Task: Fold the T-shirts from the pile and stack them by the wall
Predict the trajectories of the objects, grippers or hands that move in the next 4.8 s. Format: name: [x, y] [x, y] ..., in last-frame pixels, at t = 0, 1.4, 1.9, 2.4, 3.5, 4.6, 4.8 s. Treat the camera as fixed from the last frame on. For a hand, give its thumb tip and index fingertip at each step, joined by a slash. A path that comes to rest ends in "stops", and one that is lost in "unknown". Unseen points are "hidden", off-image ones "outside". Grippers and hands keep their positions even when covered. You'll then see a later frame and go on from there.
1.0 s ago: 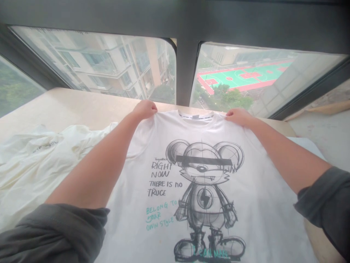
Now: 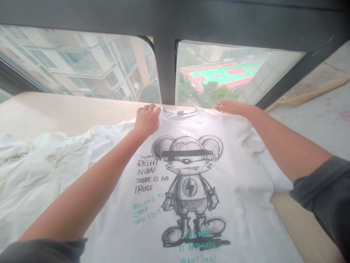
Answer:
left hand: [158, 119]/[160, 112] [109, 128]/[102, 129] [93, 139]/[84, 140] [92, 137]/[88, 135] [89, 142]/[91, 140] [89, 148]/[87, 147] [102, 165]/[98, 164]

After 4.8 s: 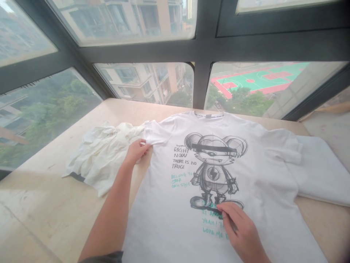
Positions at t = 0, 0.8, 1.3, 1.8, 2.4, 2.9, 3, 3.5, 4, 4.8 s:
left hand: [152, 146]/[148, 145] [147, 131]/[146, 132] [149, 139]/[148, 141] [150, 134]/[147, 135] [149, 136]/[148, 139] [145, 130]/[143, 134] [148, 127]/[145, 127] [149, 124]/[145, 125] [147, 129]/[143, 131] [173, 125]/[174, 125]
right hand: [226, 214]/[218, 209] [226, 214]/[218, 210] [226, 214]/[219, 210] [221, 208]/[214, 206] [161, 164]/[159, 155] [161, 165]/[160, 157] [162, 164]/[160, 156] [166, 134]/[162, 135] [172, 118]/[173, 118] [183, 113]/[182, 118]

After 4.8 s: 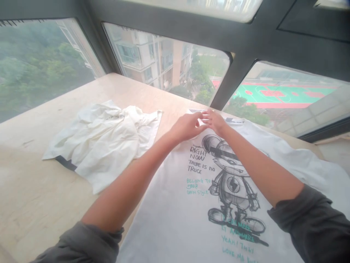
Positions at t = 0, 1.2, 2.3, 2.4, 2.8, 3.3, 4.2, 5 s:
left hand: [200, 121]/[199, 120] [170, 144]/[172, 144] [170, 152]/[169, 156] [174, 152]/[172, 150] [177, 146]/[175, 143] [170, 146]/[173, 143] [191, 150]/[189, 135] [250, 203]/[248, 192]
right hand: [207, 110]/[202, 114] [193, 118]/[190, 114] [205, 132]/[200, 127] [207, 140]/[198, 132] [206, 137]/[199, 134] [208, 135]/[204, 128] [186, 126]/[184, 117] unknown

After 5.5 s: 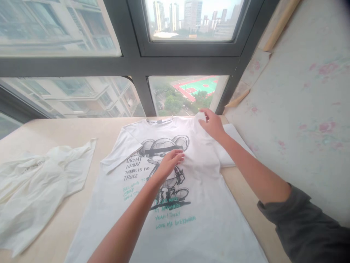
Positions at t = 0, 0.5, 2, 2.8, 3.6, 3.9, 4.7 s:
left hand: [183, 154]/[184, 153] [180, 140]/[177, 139] [194, 131]/[195, 129] [219, 143]/[220, 146] [218, 146]/[219, 148] [217, 148]/[218, 151] [220, 148]/[221, 151]
right hand: [200, 123]/[199, 114] [208, 150]/[200, 143] [221, 123]/[220, 122] [217, 124]/[216, 121] [220, 127]/[217, 123] [218, 124]/[220, 123] [223, 128]/[223, 125]

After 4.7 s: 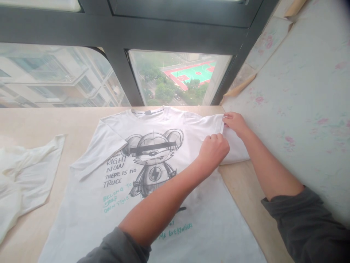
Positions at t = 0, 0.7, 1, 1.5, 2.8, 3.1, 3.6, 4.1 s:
left hand: [219, 145]/[219, 148] [221, 151]/[220, 154] [221, 159]/[221, 159] [194, 128]/[194, 127] [189, 113]/[188, 113] [190, 114]/[191, 110] [184, 115]/[185, 111] [190, 216]/[194, 197]
right hand: [221, 121]/[221, 117] [224, 118]/[220, 115] [222, 116]/[221, 117] [211, 107]/[209, 108] [213, 142]/[210, 140] [211, 144]/[204, 144] [214, 147]/[204, 140] [202, 153]/[201, 143]

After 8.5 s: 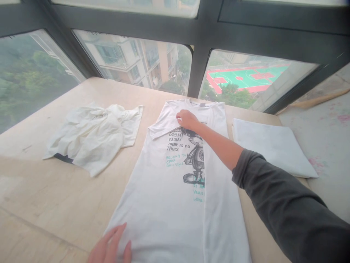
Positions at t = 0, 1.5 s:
white T-shirt with cartoon mouse print: [194, 161] [202, 164]
right hand: [179, 119]/[177, 119] [196, 119]/[196, 115]

